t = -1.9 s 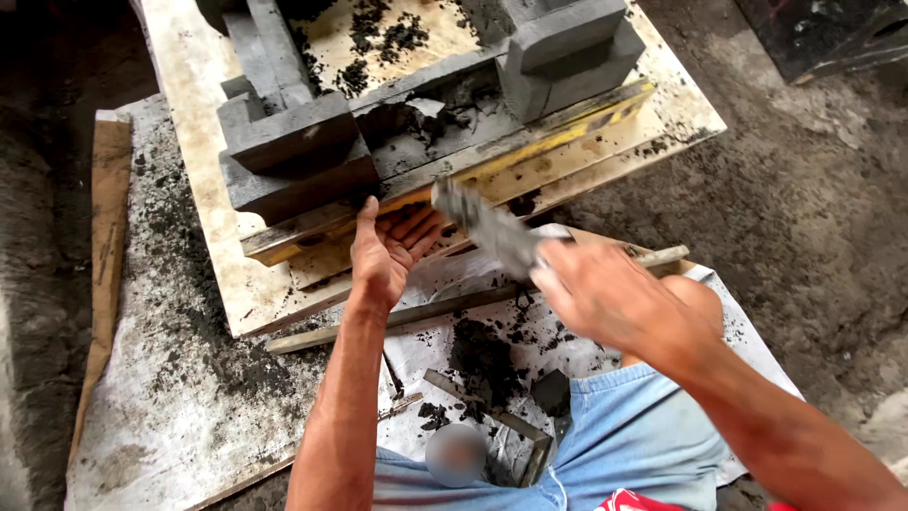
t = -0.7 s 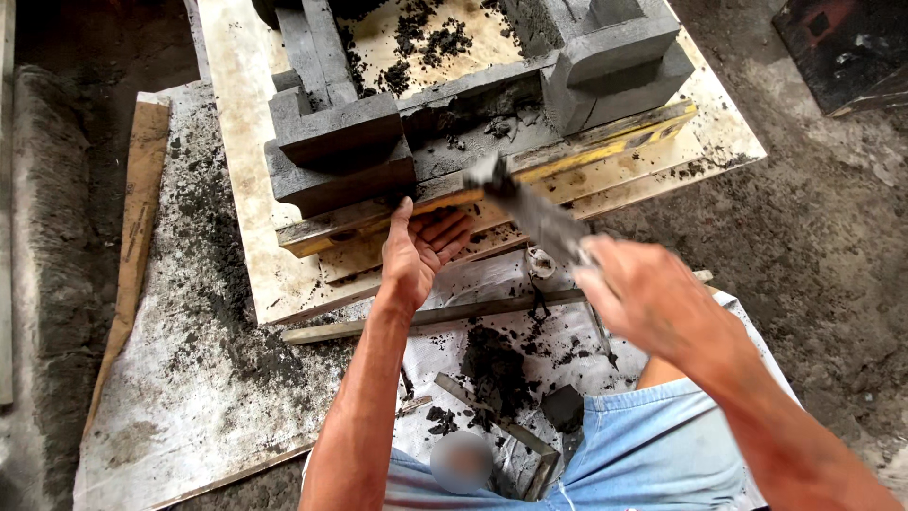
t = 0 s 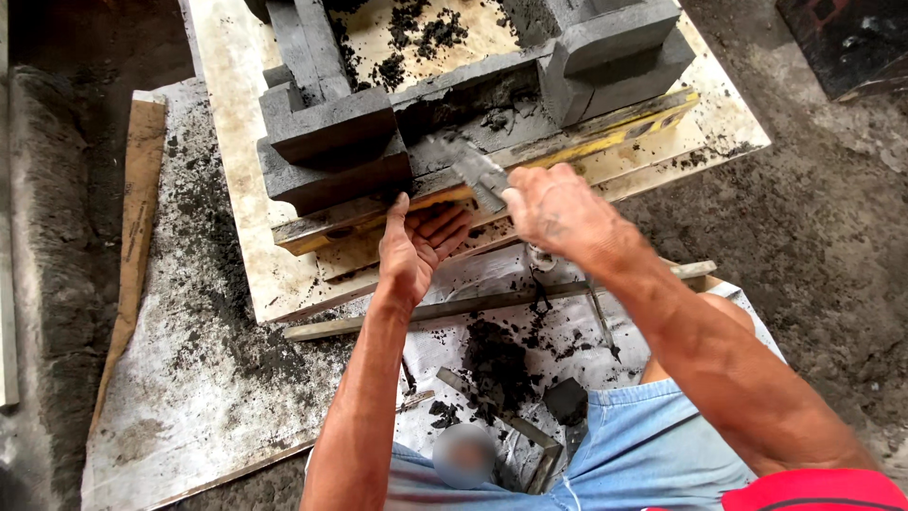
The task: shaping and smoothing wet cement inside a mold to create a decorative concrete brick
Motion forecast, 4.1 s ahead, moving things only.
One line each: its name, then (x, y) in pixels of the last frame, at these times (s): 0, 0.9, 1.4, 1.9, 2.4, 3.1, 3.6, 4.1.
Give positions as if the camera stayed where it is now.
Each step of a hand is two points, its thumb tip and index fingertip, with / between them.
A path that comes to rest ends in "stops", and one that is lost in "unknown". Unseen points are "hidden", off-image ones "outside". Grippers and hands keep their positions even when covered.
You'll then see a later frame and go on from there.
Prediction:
steel trowel with wooden handle: (497, 190) (568, 180) (615, 283) (578, 204) (511, 206) (451, 219) (579, 304) (527, 208)
right hand: (506, 202)/(514, 213) (583, 176)/(585, 186) (638, 287)/(639, 332) (582, 207)/(597, 226) (515, 205)/(526, 223) (451, 223)/(460, 234) (593, 348)/(600, 338) (524, 216)/(533, 241)

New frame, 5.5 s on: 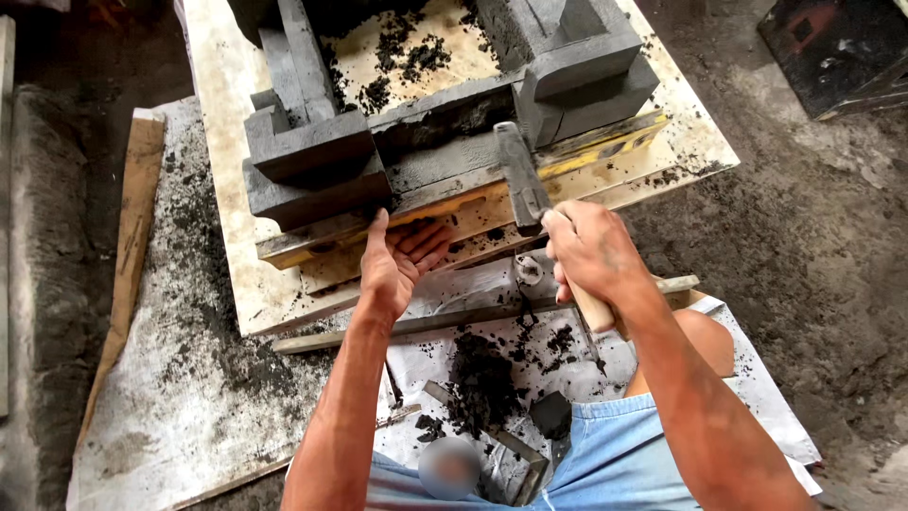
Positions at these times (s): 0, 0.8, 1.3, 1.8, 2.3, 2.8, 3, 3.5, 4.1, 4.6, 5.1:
steel trowel with wooden handle: (538, 221) (528, 60) (504, 56) (506, 37) (486, 40) (496, 45) (485, 61) (521, 101) (631, 219) (723, 208) (626, 219)
left hand: (380, 207)/(426, 219) (409, 221)/(434, 226) (411, 220)/(438, 227) (409, 221)/(437, 225) (414, 217)/(436, 227) (412, 219)/(437, 227) (412, 221)/(438, 228) (410, 222)/(435, 227) (447, 336)/(440, 331) (461, 327)/(450, 325) outside
right hand: (543, 217)/(542, 252) (553, 84)/(574, 85) (538, 80)/(551, 77) (549, 79)/(539, 67) (542, 86)/(535, 76) (553, 73)/(552, 69) (542, 76)/(548, 81) (554, 131)/(561, 130) (666, 260)/(649, 232) (706, 223)/(714, 234) unknown

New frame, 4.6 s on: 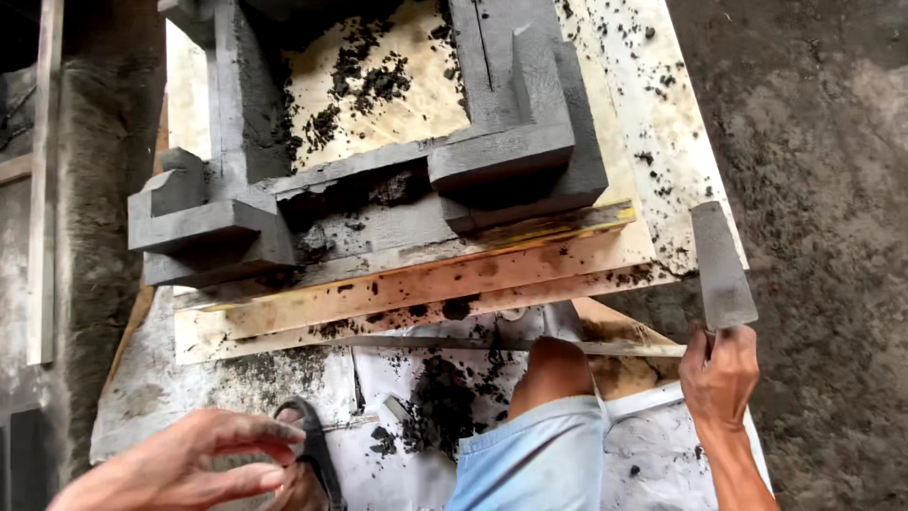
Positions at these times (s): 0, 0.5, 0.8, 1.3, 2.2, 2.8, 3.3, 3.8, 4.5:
steel trowel with wooden handle: (728, 309) (552, 337) (407, 360) (421, 309) (406, 281) (355, 286) (329, 293) (318, 317) (385, 229)
left hand: (285, 471)/(308, 438) (64, 86)/(182, 94) (238, 52)/(306, 101) (379, 79)/(410, 112) (376, 106)/(401, 134) (322, 121)/(372, 123) (316, 129)/(359, 138) (317, 124)/(351, 141) (71, 162)/(81, 180)

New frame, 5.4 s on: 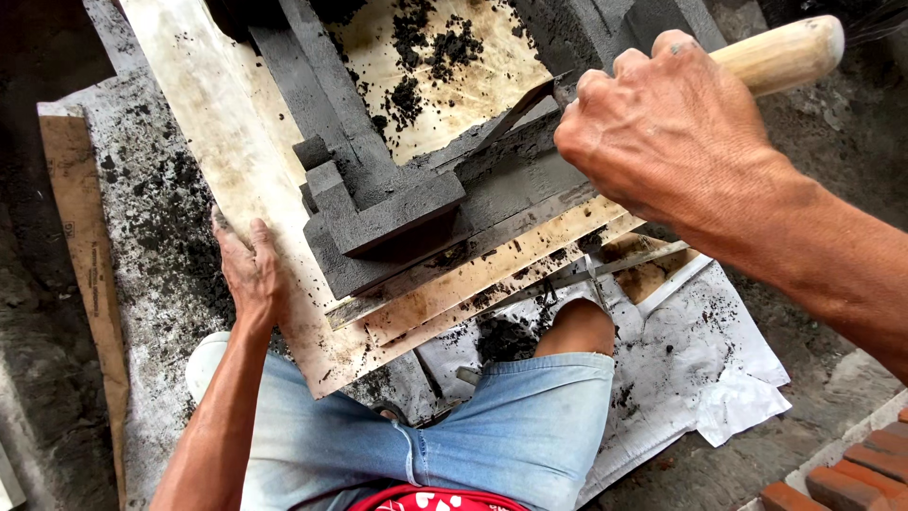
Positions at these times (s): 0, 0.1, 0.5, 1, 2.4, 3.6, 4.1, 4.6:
steel trowel with wooden handle: (610, 97) (621, 101) (646, 92) (612, 102) (620, 108) (631, 105) (679, 93) (634, 93)
right hand: (607, 135)/(614, 136) (624, 149)/(637, 147) (632, 123)/(649, 136) (603, 138)/(614, 148) (612, 142)/(618, 150) (615, 132)/(627, 143) (680, 140)/(691, 150) (629, 136)/(640, 142)

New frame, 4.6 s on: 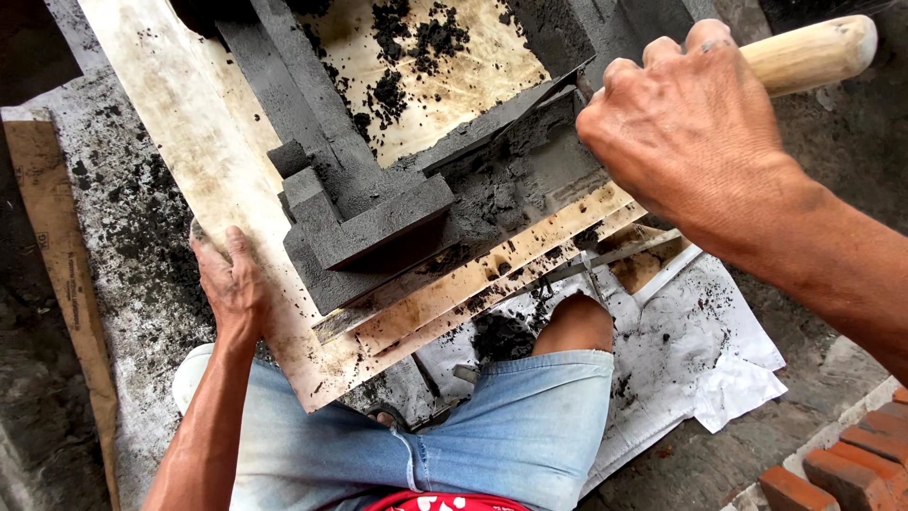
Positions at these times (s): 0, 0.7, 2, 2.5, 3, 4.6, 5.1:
steel trowel with wooden handle: (631, 85) (665, 67) (684, 73) (714, 209) (651, 215) (633, 277) (765, 243)
left hand: (226, 230)/(201, 214) (226, 231)/(198, 215) (231, 232)/(202, 216) (232, 231)/(213, 217) (246, 229)/(218, 223) (249, 233)/(206, 242) (230, 270)/(223, 260)
right hand: (627, 132)/(638, 138) (674, 112)/(679, 114) (686, 122)/(730, 155) (697, 262)/(709, 263) (622, 249)/(635, 256) (641, 298)/(646, 304) (719, 258)/(742, 240)

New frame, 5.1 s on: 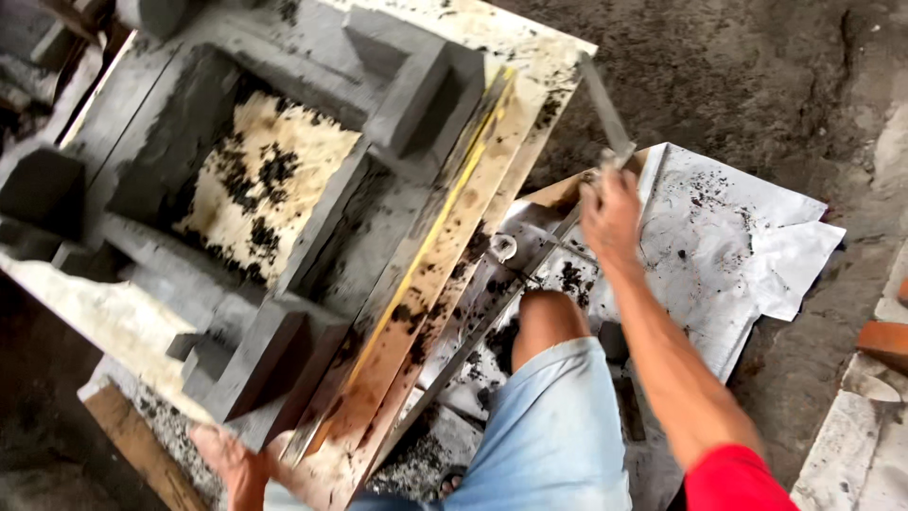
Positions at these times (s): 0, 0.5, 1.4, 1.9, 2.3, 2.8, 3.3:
steel trowel with wooden handle: (617, 145) (618, 248) (447, 238) (445, 224) (428, 241) (405, 283) (379, 320)
right hand: (589, 183)/(598, 155) (595, 278)/(602, 278) (461, 245)/(488, 257) (462, 225)/(484, 239) (443, 243)/(464, 258) (424, 299)/(434, 301) (395, 327)/(407, 334)

